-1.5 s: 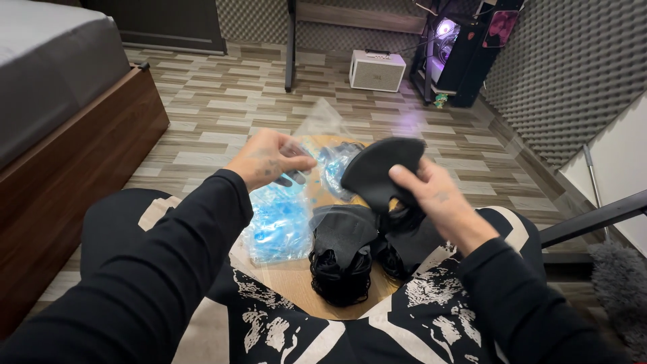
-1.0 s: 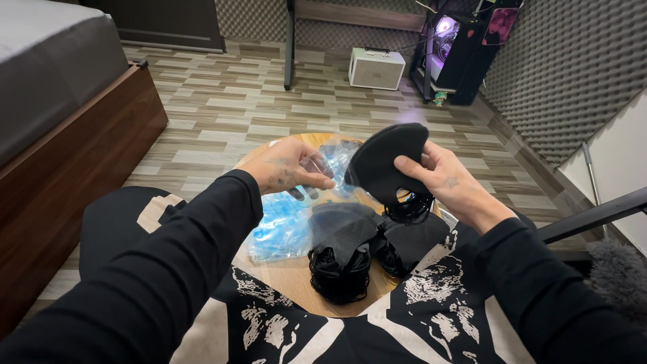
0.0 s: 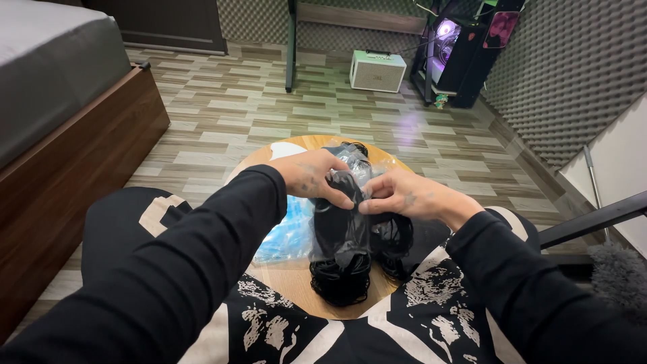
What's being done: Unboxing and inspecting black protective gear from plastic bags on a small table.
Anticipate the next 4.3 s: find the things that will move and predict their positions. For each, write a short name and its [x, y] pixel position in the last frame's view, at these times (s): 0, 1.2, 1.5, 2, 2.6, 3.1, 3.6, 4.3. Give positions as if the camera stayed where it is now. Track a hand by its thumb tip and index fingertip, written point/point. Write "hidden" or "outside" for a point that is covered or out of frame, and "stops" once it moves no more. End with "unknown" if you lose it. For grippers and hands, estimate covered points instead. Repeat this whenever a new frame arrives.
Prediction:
stack of black face masks: [349, 207] [344, 193] [342, 193] [347, 199] [317, 167] [339, 188] [340, 169] [354, 168]
clear plastic bag: [341, 214] [344, 197] [345, 195] [353, 200] [315, 162] [339, 184] [338, 167] [349, 167]
left hand: [350, 207]/[350, 187] [338, 189]/[328, 184] [336, 188]/[327, 187] [351, 195]/[338, 193] [320, 163]/[301, 164] [316, 164]/[305, 166] [316, 163]/[316, 163] [296, 148]/[295, 154]
right hand: [367, 210]/[364, 209] [366, 189]/[362, 192] [370, 190]/[365, 198] [372, 182]/[368, 187] [381, 196]/[372, 208] [359, 188]/[360, 187] [374, 181]/[369, 188] [381, 176]/[378, 175]

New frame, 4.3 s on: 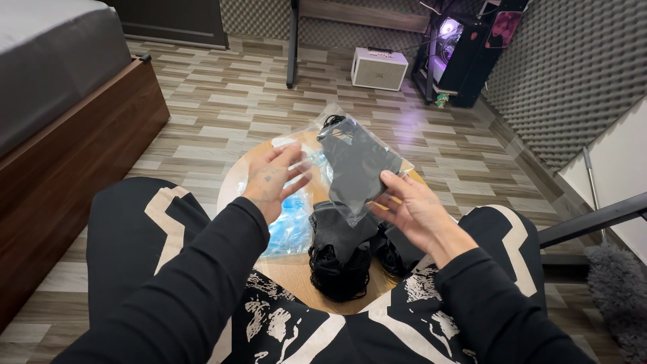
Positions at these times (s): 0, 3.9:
left hand: [299, 143]/[298, 149] [278, 201]/[284, 203]
right hand: [383, 173]/[379, 172] outside

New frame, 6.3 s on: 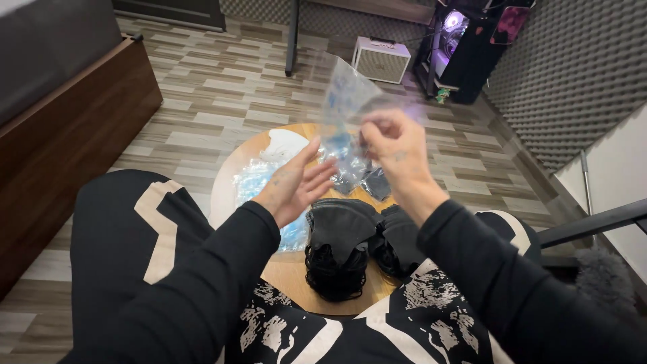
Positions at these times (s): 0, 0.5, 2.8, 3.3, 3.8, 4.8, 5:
clear plastic bag with blue print: [349, 116] [304, 176] hidden hidden hidden hidden hidden
left hand: [316, 137]/[319, 155] [276, 163]/[272, 156] [264, 190]/[248, 178] [266, 193]/[253, 184] [303, 181]/[294, 180] [320, 235]/[306, 224] [324, 240]/[313, 228]
right hand: [364, 128]/[364, 119] [357, 159]/[358, 164] unknown

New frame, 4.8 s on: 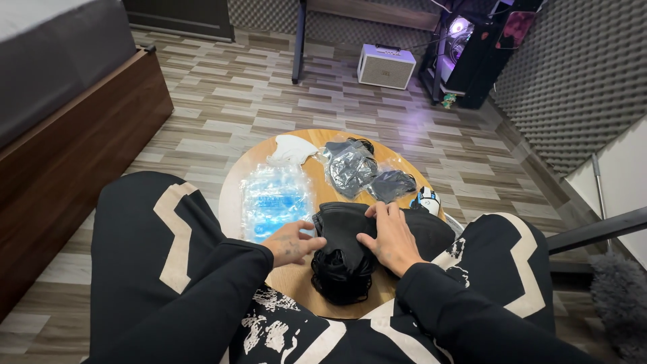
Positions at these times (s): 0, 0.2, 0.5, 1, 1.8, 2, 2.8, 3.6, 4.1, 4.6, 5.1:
black face mask: [344, 229] [344, 229] [350, 225] [343, 212] [311, 212] [312, 211] [314, 212] [312, 209] [309, 214] hidden hidden
black face mask: hidden hidden hidden hidden [350, 234] [350, 234] [350, 234] [376, 217] [334, 215] [336, 220] [339, 218]
left hand: [326, 239]/[311, 229] [330, 244]/[318, 233] [325, 235]/[313, 228] [331, 200]/[330, 204] [309, 200]/[304, 207] [311, 202]/[305, 207] [315, 206]/[309, 210] [311, 202]/[308, 208] [330, 205]/[328, 215] [322, 197]/[323, 211] [314, 187]/[320, 184]
right hand: [360, 236]/[370, 218] [363, 229]/[372, 220] [373, 217]/[374, 212] [368, 194]/[356, 189] [368, 225]/[374, 210] [361, 237]/[372, 216] [370, 233]/[380, 221] [397, 202]/[395, 199] [350, 200]/[356, 199] [347, 197]/[345, 197] [355, 201]/[345, 204]

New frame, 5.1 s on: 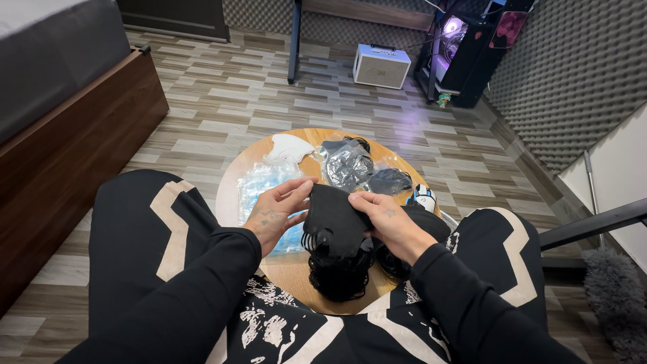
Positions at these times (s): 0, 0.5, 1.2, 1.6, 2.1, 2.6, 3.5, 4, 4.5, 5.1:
black face mask: hidden hidden [314, 206] [314, 206] [315, 206] [304, 193] hidden hidden hidden hidden
black face mask: [336, 214] [334, 212] [314, 206] [314, 206] [315, 206] [303, 193] hidden hidden hidden hidden
black face mask: hidden hidden [346, 228] [346, 228] [357, 220] [388, 207] [334, 210] [333, 213] [334, 211] [331, 207]
left hand: [310, 183]/[316, 180] [321, 191]/[325, 201] [311, 196]/[306, 204] [311, 198]/[305, 205] [312, 197]/[307, 207] [299, 185]/[297, 193] [301, 167]/[313, 193] [307, 173]/[310, 181] [298, 177]/[308, 179] [313, 179]/[318, 194]
right hand: [352, 197]/[341, 200] [345, 192]/[338, 193] [354, 229]/[364, 209] [361, 223]/[372, 210] [371, 207]/[372, 205] [408, 191]/[403, 186] [343, 192]/[348, 190] [349, 188]/[341, 189] [347, 188]/[337, 188] [343, 182]/[336, 182]

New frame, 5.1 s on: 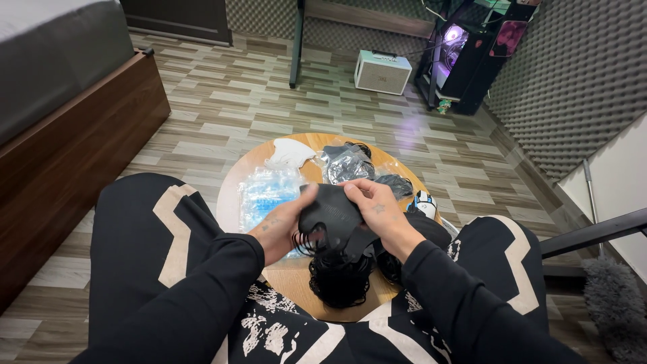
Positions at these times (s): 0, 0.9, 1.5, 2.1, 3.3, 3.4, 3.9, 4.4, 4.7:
black face mask: [334, 212] [314, 210] [310, 202] hidden hidden hidden hidden hidden hidden
black face mask: [348, 230] [348, 230] [390, 215] [332, 209] [332, 216] [333, 216] [332, 214] [312, 206] [315, 207]
left hand: [317, 184]/[320, 199] [306, 195]/[303, 206] [302, 190]/[301, 200] [322, 204]/[326, 215] [304, 182]/[312, 183] [304, 181]/[312, 181] [322, 200]/[324, 212] [310, 198]/[304, 209] [310, 199]/[306, 209]
right hand: [346, 187]/[338, 187] [364, 225]/[375, 212] [405, 196]/[397, 190] [341, 193]/[346, 188] [347, 195]/[332, 198] [346, 197]/[332, 199] [341, 186]/[330, 186] [360, 223]/[360, 218] [360, 233]/[364, 223]

